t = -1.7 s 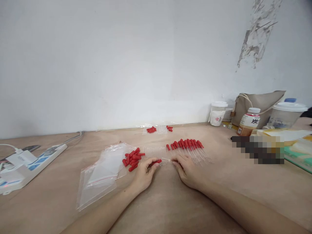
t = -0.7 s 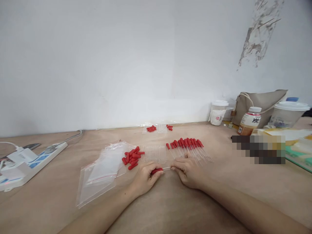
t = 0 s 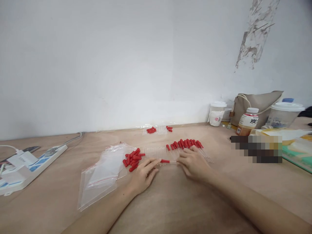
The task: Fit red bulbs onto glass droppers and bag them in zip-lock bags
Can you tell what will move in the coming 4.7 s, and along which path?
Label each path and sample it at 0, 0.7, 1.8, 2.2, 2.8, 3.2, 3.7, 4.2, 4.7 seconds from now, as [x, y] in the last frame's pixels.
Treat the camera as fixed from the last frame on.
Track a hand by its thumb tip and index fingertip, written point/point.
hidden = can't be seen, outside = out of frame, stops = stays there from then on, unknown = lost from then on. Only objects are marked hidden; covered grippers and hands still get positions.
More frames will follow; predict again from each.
red rubber bulb: [165, 161] [173, 146] hidden hidden hidden hidden hidden hidden hidden
glass dropper tube: [175, 162] [176, 155] hidden hidden hidden hidden hidden hidden hidden
red rubber bulb: hidden hidden [137, 153] [142, 151] [157, 170] [158, 172] [160, 177] [159, 179] [161, 171]
glass dropper tube: hidden hidden [171, 152] [180, 157] [170, 168] [169, 170] [170, 175] [168, 177] [172, 171]
left hand: [157, 170]/[163, 163] [160, 174]/[166, 173] [142, 152]/[142, 152] [146, 151]/[146, 152] [160, 172]/[161, 170] [161, 173]/[163, 171] [163, 178]/[166, 181] [163, 180]/[163, 183] [161, 175]/[161, 167]
right hand: [180, 162]/[181, 166] [175, 151]/[179, 158] [170, 148]/[173, 152] [183, 157]/[182, 158] [179, 169]/[175, 171] [176, 171]/[174, 173] [177, 172]/[174, 176] [173, 175]/[173, 182] [179, 170]/[179, 173]

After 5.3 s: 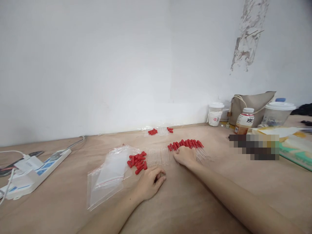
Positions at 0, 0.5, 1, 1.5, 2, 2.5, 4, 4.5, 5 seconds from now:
red rubber bulb: hidden hidden [144, 166] [164, 172] [163, 172] [164, 171] [167, 173] [180, 144] hidden
glass dropper tube: hidden [167, 158] [168, 156] [184, 160] [177, 167] [175, 171] [178, 175] [185, 152] hidden
left hand: [165, 177]/[166, 176] [165, 177]/[167, 177] [147, 167]/[144, 166] [160, 174]/[160, 175] [166, 172]/[167, 175] [165, 172]/[167, 172] [165, 177]/[167, 165] [166, 182]/[172, 177] [164, 179]/[168, 178]
right hand: [176, 151]/[179, 156] [168, 154]/[171, 154] [168, 152]/[170, 153] [186, 161]/[186, 164] [184, 170]/[177, 169] [183, 175]/[175, 174] [182, 174]/[182, 179] [183, 147]/[186, 154] [170, 153]/[173, 157]

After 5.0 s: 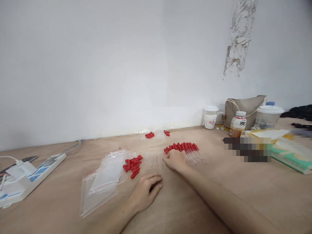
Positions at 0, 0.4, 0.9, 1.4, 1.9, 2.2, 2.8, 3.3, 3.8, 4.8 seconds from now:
red rubber bulb: hidden [135, 170] [134, 168] [152, 171] [154, 174] [155, 174] [157, 180] [157, 178] [169, 149] hidden
glass dropper tube: hidden [163, 159] [162, 160] [175, 162] [165, 173] [164, 174] [166, 179] [164, 177] [175, 156] hidden
left hand: [159, 183]/[163, 182] [134, 173]/[134, 173] [132, 175]/[135, 172] [152, 172]/[154, 168] [158, 175]/[160, 177] [157, 174]/[160, 178] [161, 181]/[161, 186] [160, 179]/[162, 179] [152, 179]/[160, 178] [137, 170]/[137, 174]
right hand: [166, 157]/[169, 161] [164, 158]/[165, 157] [162, 157]/[164, 156] [177, 165]/[172, 162] [172, 174]/[167, 177] [171, 175]/[167, 177] [173, 176]/[172, 183] [170, 177]/[170, 182] [175, 154]/[177, 160] [164, 158]/[165, 159]

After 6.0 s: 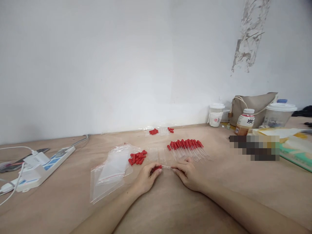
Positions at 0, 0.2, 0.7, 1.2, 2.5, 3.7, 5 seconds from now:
red rubber bulb: [157, 168] [158, 169] [160, 175] [159, 172] [170, 146] hidden hidden
glass dropper tube: [168, 167] [168, 169] [169, 174] [168, 172] [174, 154] hidden hidden
red rubber bulb: hidden hidden hidden hidden hidden [136, 156] [161, 166]
glass dropper tube: hidden hidden hidden hidden hidden [176, 155] [171, 166]
left hand: [161, 169]/[163, 170] [161, 170]/[163, 173] [165, 176]/[165, 179] [163, 174]/[164, 176] [160, 173]/[162, 173] [139, 155]/[139, 157] [161, 166]/[162, 168]
right hand: [176, 169]/[171, 171] [175, 170]/[170, 172] [176, 172]/[175, 177] [173, 172]/[173, 177] [172, 151]/[175, 155] [179, 156]/[181, 161] [178, 168]/[174, 169]

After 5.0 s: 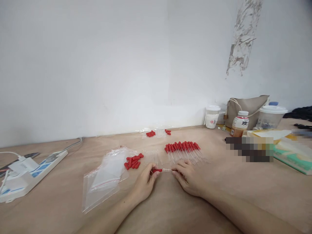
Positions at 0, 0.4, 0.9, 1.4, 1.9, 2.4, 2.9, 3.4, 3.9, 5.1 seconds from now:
red rubber bulb: [157, 170] [159, 173] [159, 179] [158, 179] [181, 147] [173, 147] hidden hidden hidden hidden
glass dropper tube: [168, 170] [168, 173] [168, 177] [168, 178] [186, 154] [177, 154] hidden hidden hidden hidden
red rubber bulb: hidden hidden hidden hidden hidden hidden hidden [127, 156] [129, 160] [157, 169]
glass dropper tube: hidden hidden hidden hidden hidden hidden [160, 159] [170, 155] [178, 161] [166, 168]
left hand: [158, 171]/[159, 172] [161, 174]/[164, 175] [163, 179]/[164, 183] [163, 180]/[163, 182] [161, 180]/[163, 180] [161, 181]/[164, 180] [162, 181]/[165, 181] [130, 154]/[128, 156] [131, 158]/[129, 164] [158, 170]/[161, 172]
right hand: [176, 172]/[171, 173] [174, 173]/[171, 178] [177, 177]/[177, 182] [172, 177]/[173, 182] [184, 154]/[185, 160] [177, 151]/[180, 158] [161, 155]/[163, 158] [171, 156]/[171, 158] [180, 164]/[175, 160] [174, 170]/[170, 173]

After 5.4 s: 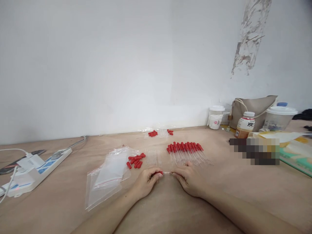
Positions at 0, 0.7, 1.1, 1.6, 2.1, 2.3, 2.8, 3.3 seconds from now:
red rubber bulb: [159, 173] [160, 179] [160, 175] [175, 149] [166, 150] [163, 150] stops
glass dropper tube: [168, 173] [169, 177] [168, 174] [182, 156] [169, 158] [165, 159] stops
glass dropper tube: hidden hidden hidden hidden hidden hidden [159, 158] [170, 154]
left hand: [161, 173]/[163, 178] [165, 179]/[165, 184] [164, 176]/[167, 177] [160, 178]/[162, 178] [160, 178]/[162, 177] [161, 179]/[163, 178] [128, 161]/[127, 163] [131, 159]/[127, 158]
right hand: [176, 173]/[171, 175] [177, 177]/[175, 182] [174, 174]/[171, 178] [182, 154]/[185, 162] [168, 154]/[170, 160] [167, 154]/[170, 160] [160, 156]/[163, 156] [170, 150]/[170, 155]

